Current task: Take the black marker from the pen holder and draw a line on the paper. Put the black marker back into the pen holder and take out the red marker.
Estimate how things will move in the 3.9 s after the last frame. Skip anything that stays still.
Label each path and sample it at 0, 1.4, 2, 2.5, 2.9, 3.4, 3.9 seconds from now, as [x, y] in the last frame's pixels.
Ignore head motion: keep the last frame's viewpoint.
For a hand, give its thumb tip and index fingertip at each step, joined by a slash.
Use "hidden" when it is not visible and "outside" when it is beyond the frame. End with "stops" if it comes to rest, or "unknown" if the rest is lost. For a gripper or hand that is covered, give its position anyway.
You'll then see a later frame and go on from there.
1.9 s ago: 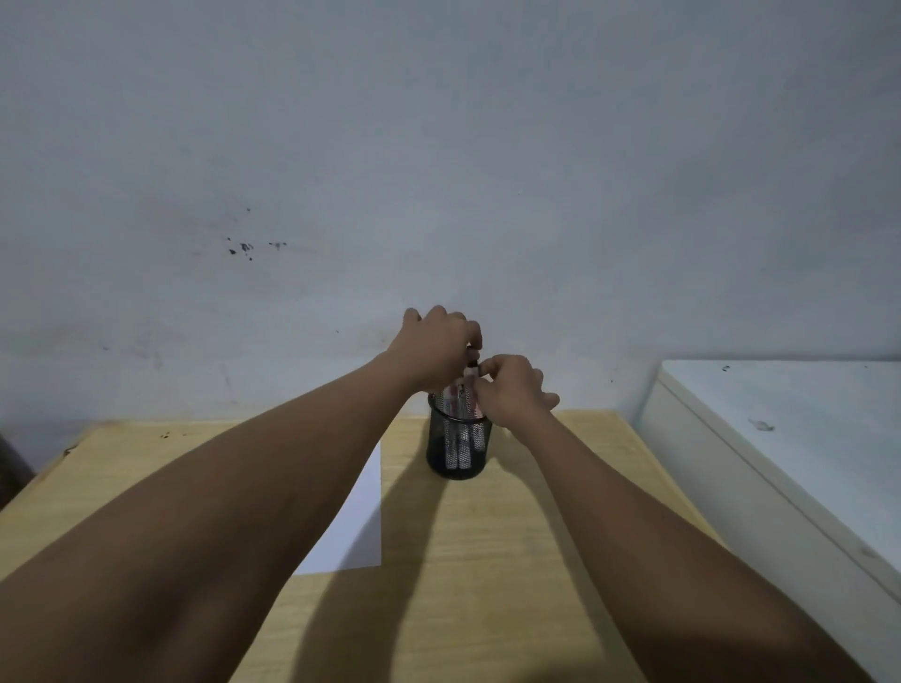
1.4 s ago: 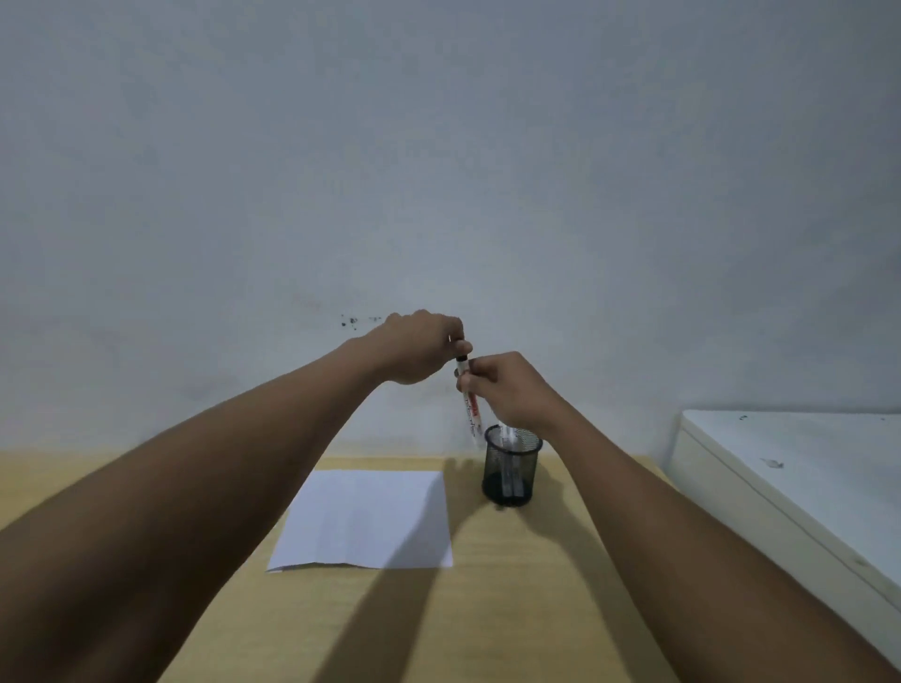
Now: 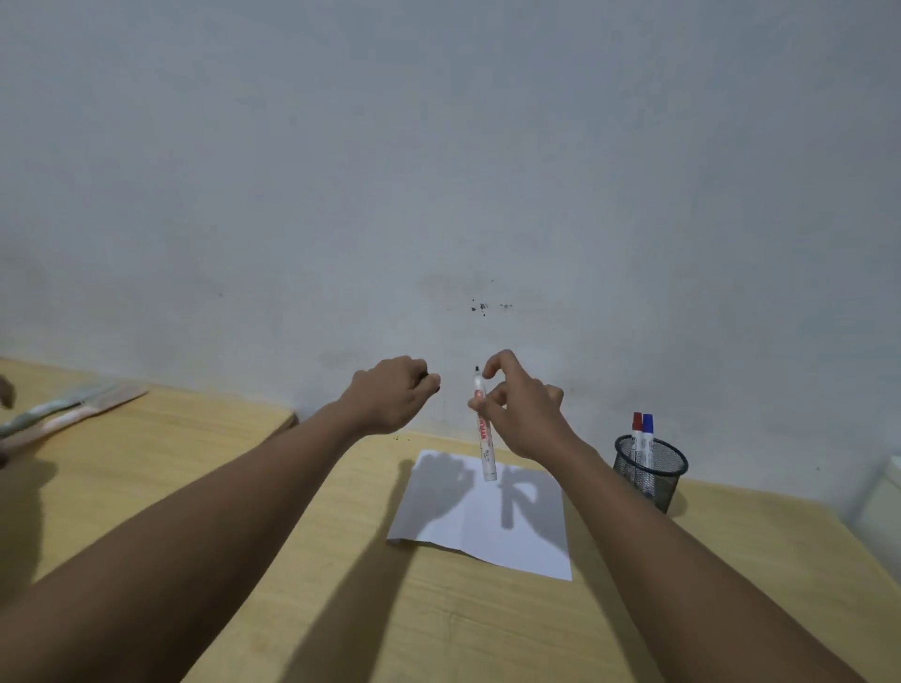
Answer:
black marker: [484, 425] [460, 441] [456, 444] [533, 399] [625, 390] [673, 379] [661, 403]
black marker cap: hidden hidden hidden [414, 485] [531, 400] [593, 388] [611, 388]
left hand: [433, 377]/[414, 400] [424, 494]/[418, 511] [423, 494]/[418, 509] [420, 478]/[419, 493] [536, 399]/[541, 397] [600, 390]/[600, 386] [613, 382]/[607, 384]
right hand: [476, 395]/[484, 385] [437, 454]/[437, 464] [431, 457]/[430, 469] [506, 394]/[499, 402] [589, 382]/[585, 384] [631, 367]/[616, 381] [634, 402]/[640, 384]

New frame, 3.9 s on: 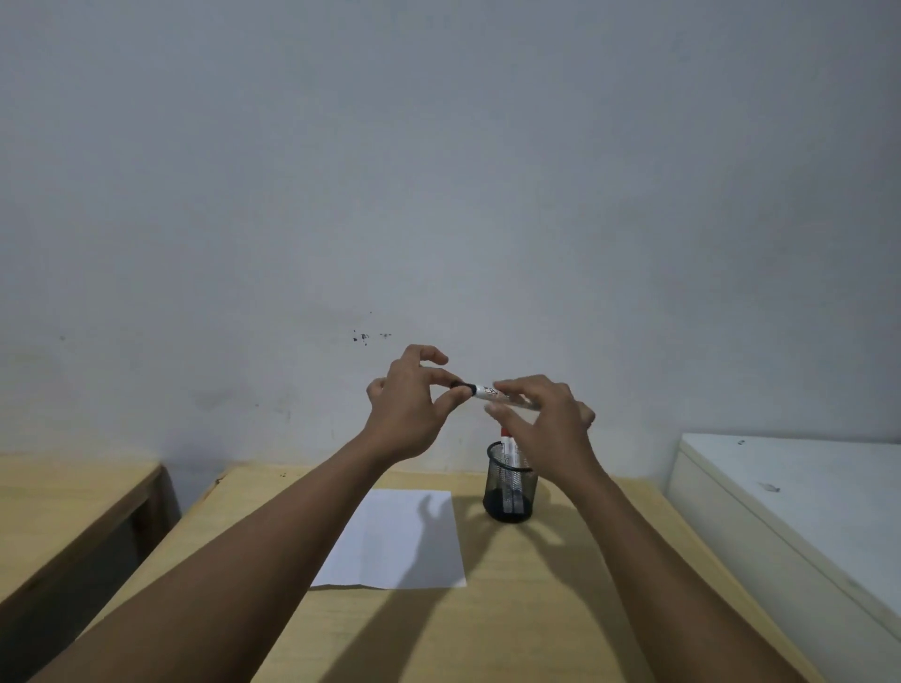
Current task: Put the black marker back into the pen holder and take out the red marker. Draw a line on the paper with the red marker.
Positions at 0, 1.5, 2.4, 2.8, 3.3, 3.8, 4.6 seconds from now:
black marker: [504, 397] [524, 459] stops
red marker: [507, 470] [507, 470] [465, 339] [479, 322] [429, 347] [380, 405] [353, 461]
black marker cap: [466, 389] [522, 423] stops
red marker cap: [505, 431] [505, 431] [419, 322] [402, 338] [376, 361] [343, 439] [305, 527]
left hand: [467, 383]/[465, 386] [506, 437]/[501, 411] [436, 320]/[431, 323] [429, 320]/[430, 321] [379, 342]/[375, 377] [318, 406]/[313, 448] [310, 524]/[310, 513]
right hand: [486, 399]/[491, 383] [515, 426]/[521, 439] [495, 353]/[500, 351] [448, 317]/[443, 321] [404, 345]/[400, 349] [358, 403]/[353, 408] [320, 472]/[327, 479]

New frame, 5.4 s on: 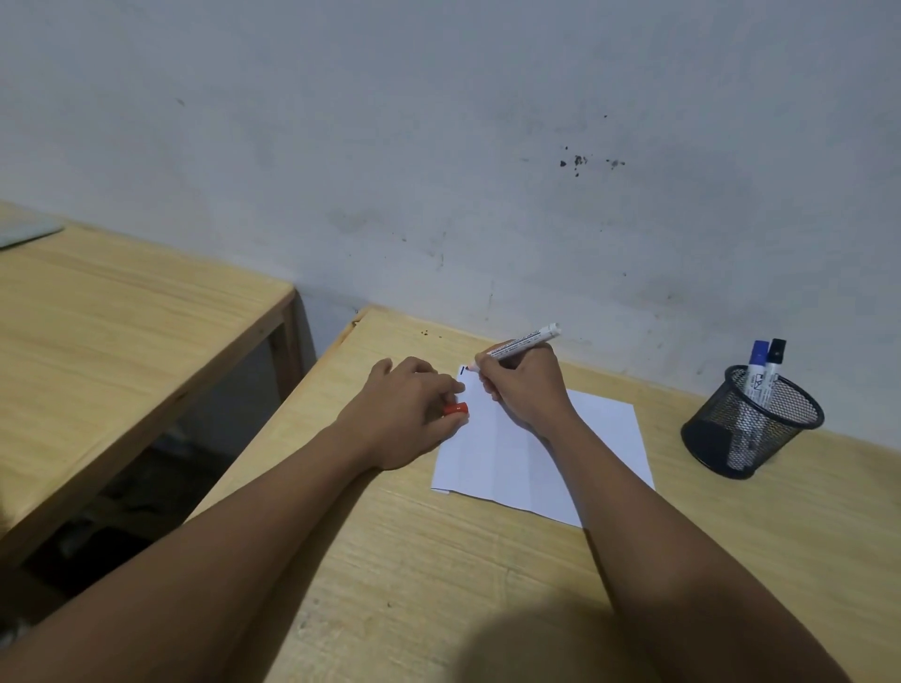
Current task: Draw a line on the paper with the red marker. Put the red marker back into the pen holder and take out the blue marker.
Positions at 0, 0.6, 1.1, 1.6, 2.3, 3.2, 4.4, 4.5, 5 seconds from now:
red marker: [514, 348] [515, 347] [523, 345] [702, 287] outside outside [772, 399] [778, 395] [776, 407]
red marker cap: [456, 408] [456, 408] [456, 409] [512, 371] outside outside [800, 349] [808, 342] [807, 358]
left hand: [465, 409]/[460, 394] [465, 409]/[460, 394] [466, 408]/[460, 394] [525, 368]/[506, 369] outside outside [776, 357]/[739, 329] [767, 358]/[743, 334] [753, 365]/[744, 336]
right hand: [483, 359]/[482, 375] [479, 360]/[481, 374] [487, 355]/[487, 364] [644, 274]/[640, 276] outside outside [781, 358]/[778, 368] [788, 354]/[780, 365] [785, 371]/[784, 390]

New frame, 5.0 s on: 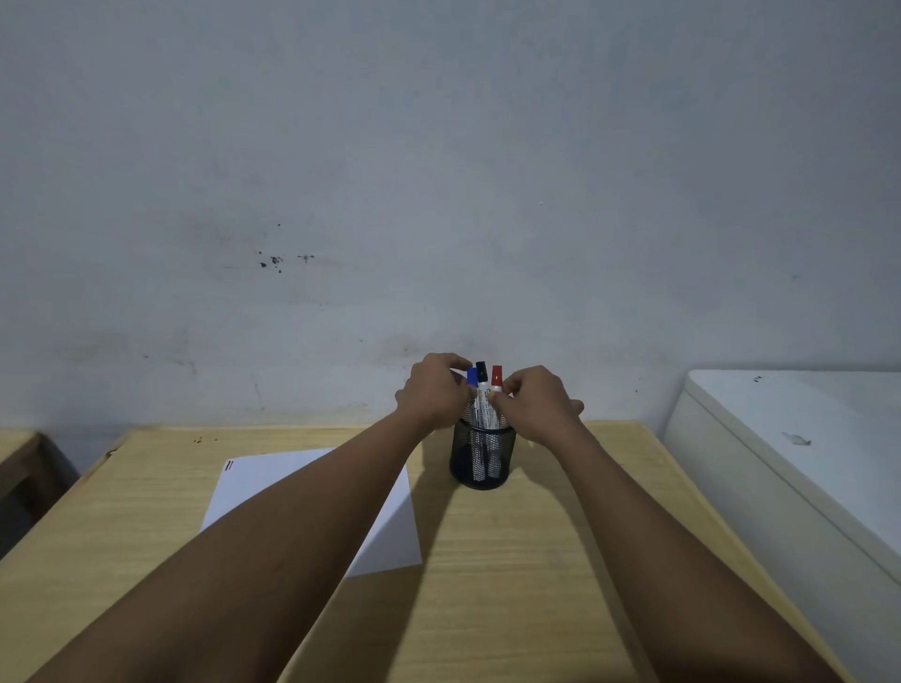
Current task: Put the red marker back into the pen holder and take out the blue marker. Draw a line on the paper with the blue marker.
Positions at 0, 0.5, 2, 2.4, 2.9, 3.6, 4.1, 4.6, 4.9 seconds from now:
blue marker: [476, 423] [475, 422] [421, 335] [282, 324] [249, 363] [239, 393] [268, 422] [271, 423] [280, 422]
blue marker cap: [472, 376] [471, 376] [389, 291] [304, 334] [197, 388] [196, 427] [194, 479] [207, 500] [205, 501]
left hand: [475, 389]/[468, 367] [475, 386]/[466, 365] [402, 297]/[402, 289] [236, 337]/[233, 345] [196, 392]/[204, 396] [188, 416]/[172, 451] [185, 482]/[195, 495] [211, 498]/[226, 486] [209, 496]/[222, 487]
right hand: [495, 388]/[502, 403] [498, 385]/[498, 395] [420, 337]/[436, 333] [318, 295]/[331, 315] [216, 369]/[218, 383] [217, 406]/[211, 415] [237, 438]/[244, 437] [241, 443]/[242, 458] [249, 442]/[252, 458]

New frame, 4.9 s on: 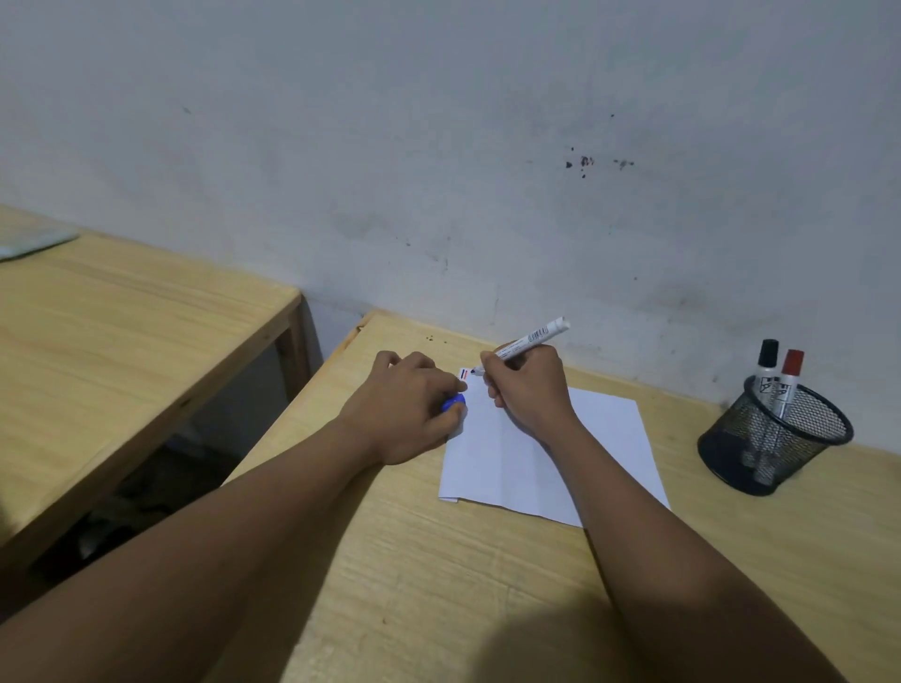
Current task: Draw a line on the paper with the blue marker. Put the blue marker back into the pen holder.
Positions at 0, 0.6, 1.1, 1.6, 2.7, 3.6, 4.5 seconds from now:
blue marker: [522, 345] [519, 345] [517, 346] [615, 295] outside outside [795, 399]
blue marker cap: [453, 403] [454, 403] [453, 402] [465, 396] outside outside [810, 347]
left hand: [460, 400]/[460, 393] [461, 399]/[462, 390] [460, 399]/[458, 394] [474, 392]/[469, 392] outside outside [782, 355]/[759, 350]
right hand: [487, 355]/[486, 373] [483, 353]/[485, 371] [479, 359]/[482, 373] [575, 283]/[557, 299] outside outside [806, 370]/[793, 391]

